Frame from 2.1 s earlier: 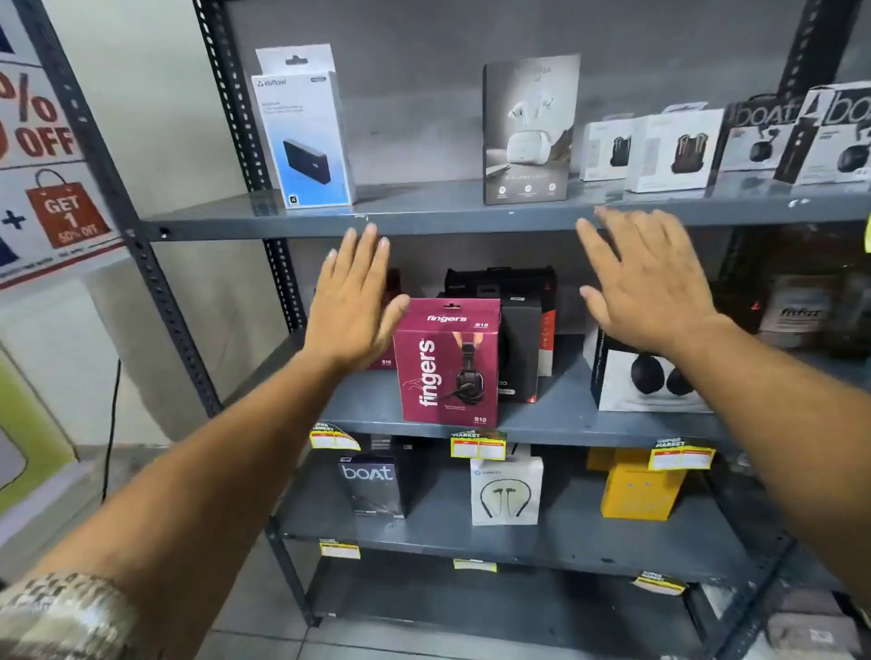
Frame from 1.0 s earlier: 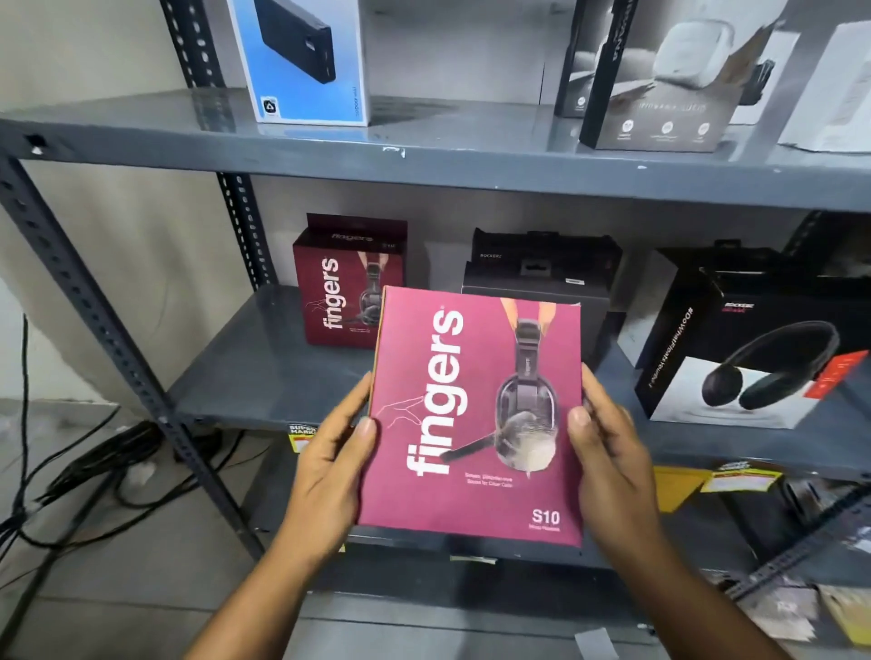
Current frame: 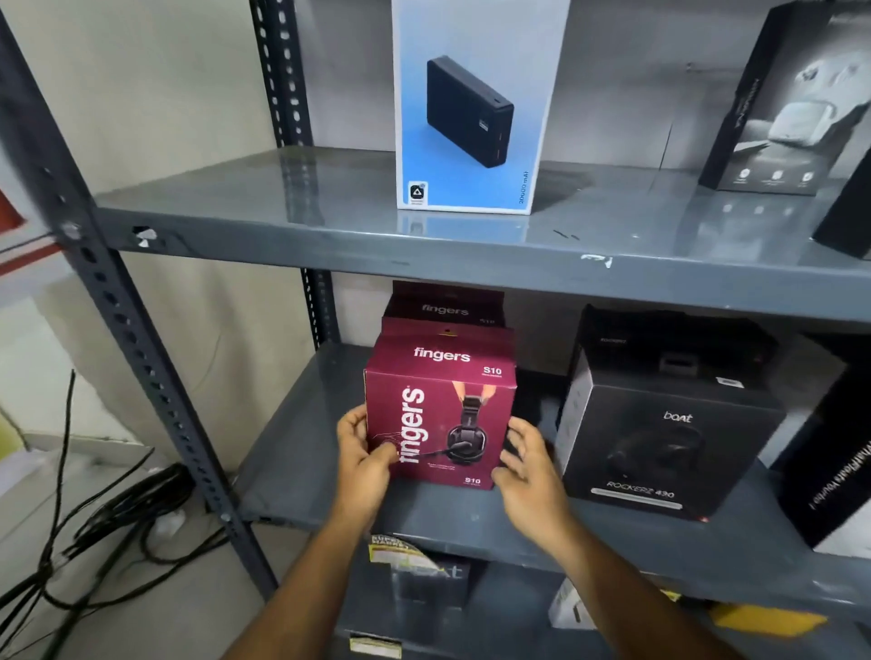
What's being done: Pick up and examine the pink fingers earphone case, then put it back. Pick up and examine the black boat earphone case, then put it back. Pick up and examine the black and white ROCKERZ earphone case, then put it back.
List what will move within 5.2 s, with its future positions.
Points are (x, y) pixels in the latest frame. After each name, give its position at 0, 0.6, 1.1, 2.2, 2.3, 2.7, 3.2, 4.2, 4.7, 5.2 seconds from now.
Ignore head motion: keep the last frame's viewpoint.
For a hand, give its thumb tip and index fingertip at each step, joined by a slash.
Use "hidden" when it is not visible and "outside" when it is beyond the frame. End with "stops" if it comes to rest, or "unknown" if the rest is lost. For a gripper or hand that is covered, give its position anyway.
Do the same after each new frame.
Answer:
pink fingers headset box: (438, 408) (442, 377) stops
black boAt Rockerz 430 box: (667, 438) (667, 438) (655, 435) (633, 513) (595, 498) (491, 472) (467, 471) stops
black and white ROCKERZ headphone box: (837, 469) (837, 469) (837, 469) (837, 469) (837, 469) (837, 469) (837, 469) outside (866, 501) (725, 440)
left hand: (389, 457)/(375, 412) (431, 513)/(402, 475) (599, 418)/(562, 404) (539, 522)/(531, 462) (514, 520)/(494, 455) (449, 555)/(425, 459) outside/(639, 623) (814, 479)/(785, 427) (711, 462)/(684, 417) (613, 460)/(593, 392)
right hand: (499, 474)/(500, 418) (544, 518)/(572, 468) (704, 467)/(740, 429) (741, 463)/(724, 413) (693, 468)/(673, 413) (562, 490)/(571, 427) (767, 506)/(798, 463) outside outside (756, 468)/(777, 420)

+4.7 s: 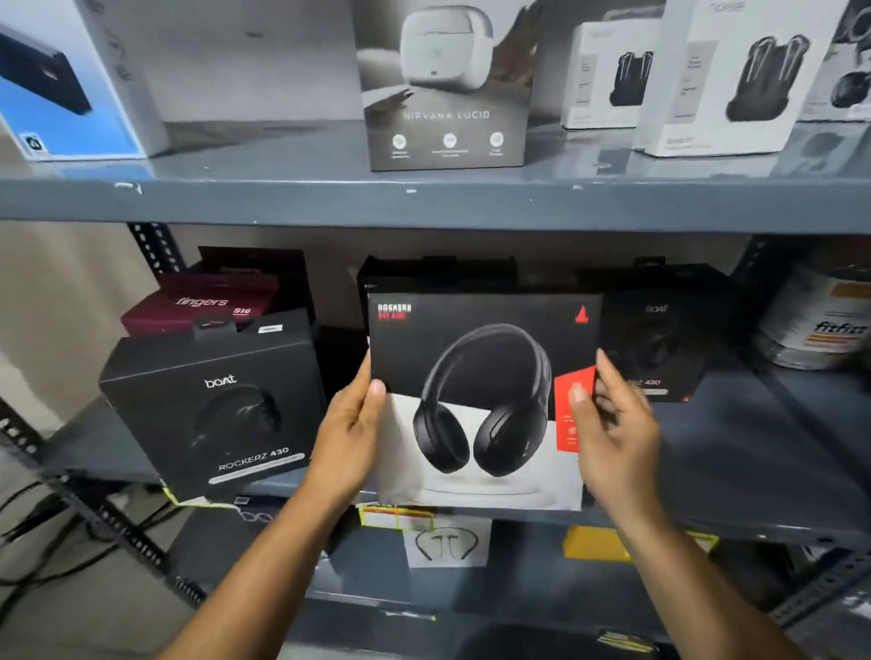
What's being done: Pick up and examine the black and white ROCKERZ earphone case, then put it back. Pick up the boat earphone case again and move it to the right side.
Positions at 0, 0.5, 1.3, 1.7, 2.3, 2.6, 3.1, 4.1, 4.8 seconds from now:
black boAt Rockerz 430 box: (220, 415) (220, 415) (244, 408) (273, 441) (521, 436) (660, 429) (655, 387) (655, 391) (662, 386)
black and white ROCKERZ headphone box: (480, 400) (430, 367) (421, 362) stops
left hand: (380, 380)/(377, 344) (367, 395)/(358, 335) (146, 461)/(147, 440) (156, 503)/(158, 447) (443, 489)/(443, 433) (571, 493)/(576, 431) (597, 435)/(575, 383) (629, 408)/(594, 381) (576, 510)/(531, 428)
right hand: (575, 392)/(599, 347) (499, 394)/(518, 348) (305, 429)/(317, 380) (346, 427)/(352, 385) (639, 449)/(636, 394) (719, 466)/(733, 408) (729, 384)/(736, 371) (778, 357)/(742, 357) (715, 426)/(698, 407)

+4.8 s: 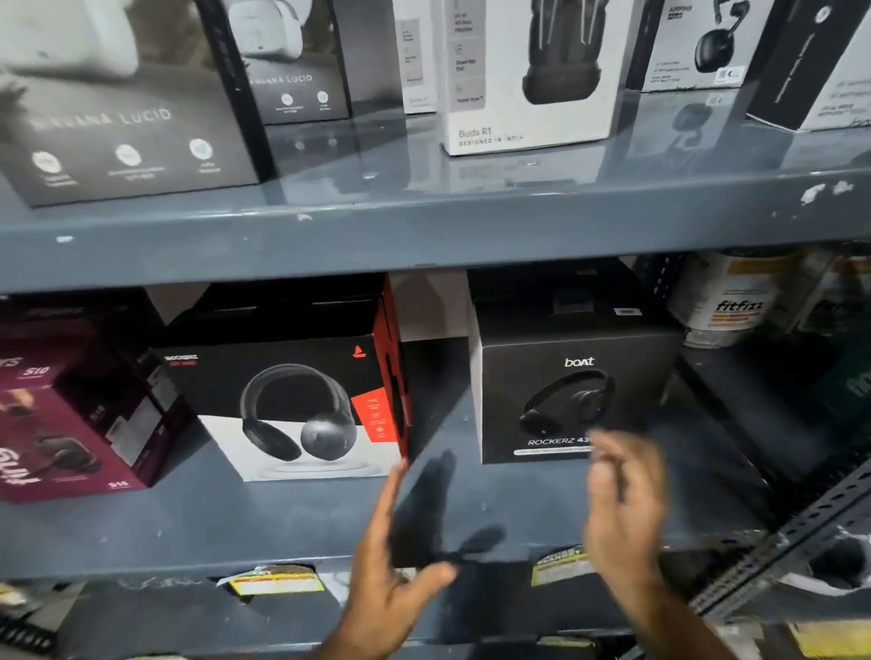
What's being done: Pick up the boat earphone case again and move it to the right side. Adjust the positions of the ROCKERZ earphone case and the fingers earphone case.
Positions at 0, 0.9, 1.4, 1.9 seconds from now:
pink fingers headset box: (75, 415) (75, 415) (75, 415) (112, 421)
black and white ROCKERZ headphone box: (288, 401) (314, 402) (338, 400) (338, 400)
left hand: (450, 570)/(409, 469) (212, 409)/(263, 417) (58, 520)/(99, 499) outside/(32, 421)
right hand: (598, 452)/(583, 427) (400, 386)/(379, 401) (308, 473)/(336, 440) (119, 382)/(141, 386)

